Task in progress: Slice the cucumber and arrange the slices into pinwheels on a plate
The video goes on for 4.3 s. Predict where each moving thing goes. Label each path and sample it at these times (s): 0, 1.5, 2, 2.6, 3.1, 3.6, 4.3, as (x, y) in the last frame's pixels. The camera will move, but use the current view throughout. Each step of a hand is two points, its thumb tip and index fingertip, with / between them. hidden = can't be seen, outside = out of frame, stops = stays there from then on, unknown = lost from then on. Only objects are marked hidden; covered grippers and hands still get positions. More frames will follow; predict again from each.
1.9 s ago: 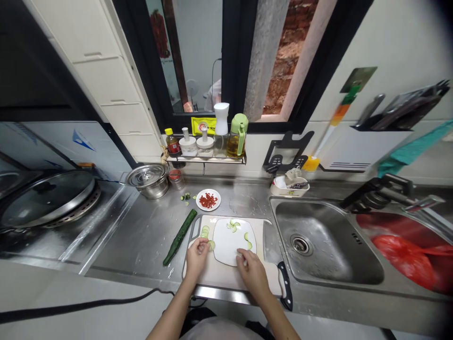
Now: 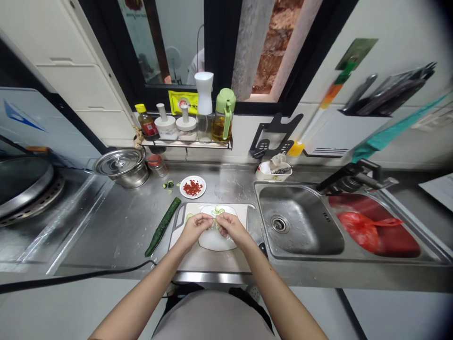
thin cucumber slice: (214, 222) (216, 232) (224, 232) (230, 225) stops
left hand: (213, 220)/(213, 220) (216, 229)/(213, 223) (225, 227)/(219, 225) (230, 226)/(226, 224) (227, 227)/(226, 226) (226, 228)/(228, 228) (227, 225)/(227, 224)
right hand: (215, 216)/(219, 223) (215, 228)/(221, 233) (226, 230)/(227, 228) (233, 223)/(231, 225) (234, 222)/(232, 224) (234, 223)/(232, 224) (241, 222)/(240, 221)

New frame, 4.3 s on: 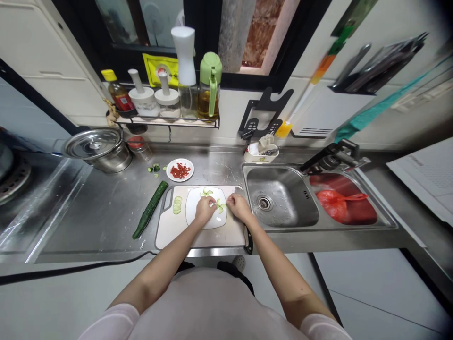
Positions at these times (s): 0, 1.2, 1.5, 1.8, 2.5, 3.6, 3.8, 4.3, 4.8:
thin cucumber slice: (177, 211) (177, 211) (177, 211) (177, 211) (177, 211) (177, 211) (175, 210) (177, 209) (188, 209)
left hand: (215, 205)/(215, 204) (217, 205)/(216, 204) (217, 205)/(216, 204) (216, 205)/(216, 204) (200, 204)/(200, 203) (176, 212)/(172, 210) (175, 212)/(172, 210) (175, 210)/(175, 208) (182, 207)/(183, 200)
right hand: (229, 201)/(228, 201) (228, 204)/(228, 206) (228, 203)/(228, 205) (228, 203)/(228, 205) (228, 204)/(228, 206) (243, 220)/(243, 220) (241, 222)/(240, 220) (238, 221)/(237, 220) (205, 205)/(202, 202)

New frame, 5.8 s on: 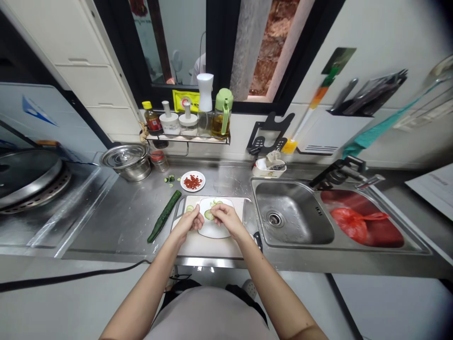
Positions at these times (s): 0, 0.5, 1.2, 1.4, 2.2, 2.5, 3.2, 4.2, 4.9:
thin cucumber slice: (209, 215) (210, 214) (210, 217) (211, 218) (215, 227) (215, 228) stops
left hand: (201, 204)/(203, 220) (208, 210)/(208, 222) (211, 211)/(208, 216) (212, 212)/(209, 215) (216, 225)/(212, 225) (216, 229)/(211, 230) (212, 227)/(213, 226) stops
right hand: (212, 211)/(212, 212) (214, 212)/(212, 214) (213, 214)/(213, 217) (214, 215)/(214, 218) (217, 226)/(216, 229) (218, 230)/(217, 233) (218, 229)/(217, 230) (219, 228)/(217, 229) (218, 232)/(217, 233)

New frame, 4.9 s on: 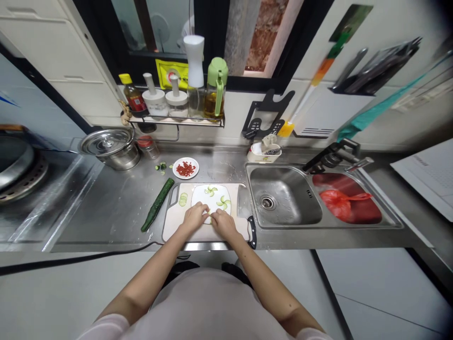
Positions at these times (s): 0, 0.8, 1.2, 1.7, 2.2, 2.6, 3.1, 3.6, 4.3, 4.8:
thin cucumber slice: (183, 203) (183, 203) (183, 203) (182, 201) (185, 202) (191, 199) (203, 196) (205, 194) (207, 196) (207, 200)
left hand: (207, 214)/(208, 212) (202, 209)/(204, 209) (182, 207)/(179, 204) (183, 204)/(179, 203) (182, 204)/(183, 202) (189, 197)/(188, 196) (202, 195)/(199, 192) (201, 191)/(204, 201) (207, 193)/(204, 200) (208, 196)/(205, 200)
right hand: (213, 217)/(212, 219) (216, 216)/(213, 213) (228, 212)/(224, 207) (239, 219)/(236, 213) (238, 221)/(234, 217) (236, 215)/(232, 211) (209, 193)/(207, 192) (211, 192)/(208, 192) (211, 196)/(209, 198) (211, 197)/(210, 199)

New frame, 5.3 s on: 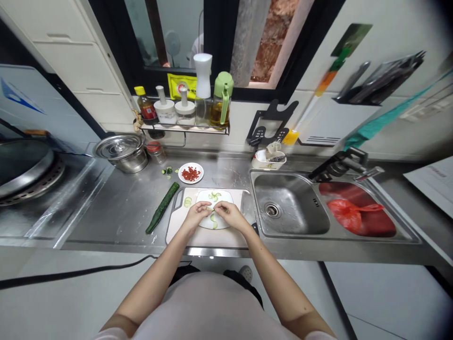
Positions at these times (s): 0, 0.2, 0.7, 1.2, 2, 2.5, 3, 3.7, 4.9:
thin cucumber slice: (212, 209) (214, 217) stops
left hand: (213, 211)/(211, 204) (214, 217)/(212, 214) (211, 223)/(212, 220) (210, 221)/(211, 220) (210, 220)/(210, 220) (210, 220)/(210, 219) (210, 219)/(210, 219) (209, 219)/(210, 219) (198, 219)/(198, 219)
right hand: (216, 209)/(214, 210) (217, 214)/(215, 215) (218, 219)/(216, 220) (218, 218)/(216, 221) (216, 218)/(215, 218) (216, 218)/(215, 217) (217, 216)/(216, 217) (218, 215)/(218, 216) (233, 222)/(230, 225)

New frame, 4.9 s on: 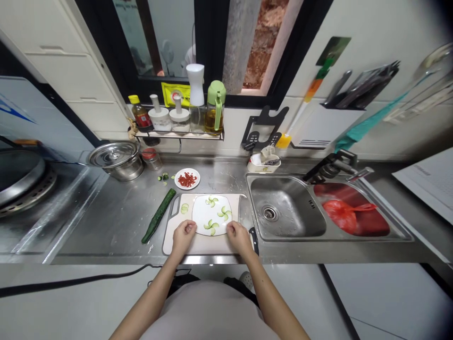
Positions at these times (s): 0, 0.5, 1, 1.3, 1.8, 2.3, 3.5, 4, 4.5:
thin cucumber slice: (184, 211) (184, 211) (183, 209) (183, 208) (194, 211) (203, 211) (201, 210) (199, 213) (198, 214)
left hand: (195, 225)/(195, 225) (182, 216)/(181, 214) (182, 211)/(181, 209) (182, 210)/(183, 208) (193, 208)/(191, 206) (202, 210)/(199, 208) (199, 209)/(196, 202) stops
right hand: (230, 227)/(228, 230) (228, 227)/(225, 231) (228, 228)/(226, 231) (227, 228)/(226, 231) (218, 214)/(216, 215) (205, 209)/(203, 211) (204, 211)/(202, 212) (203, 213)/(201, 215) (202, 213)/(200, 215)

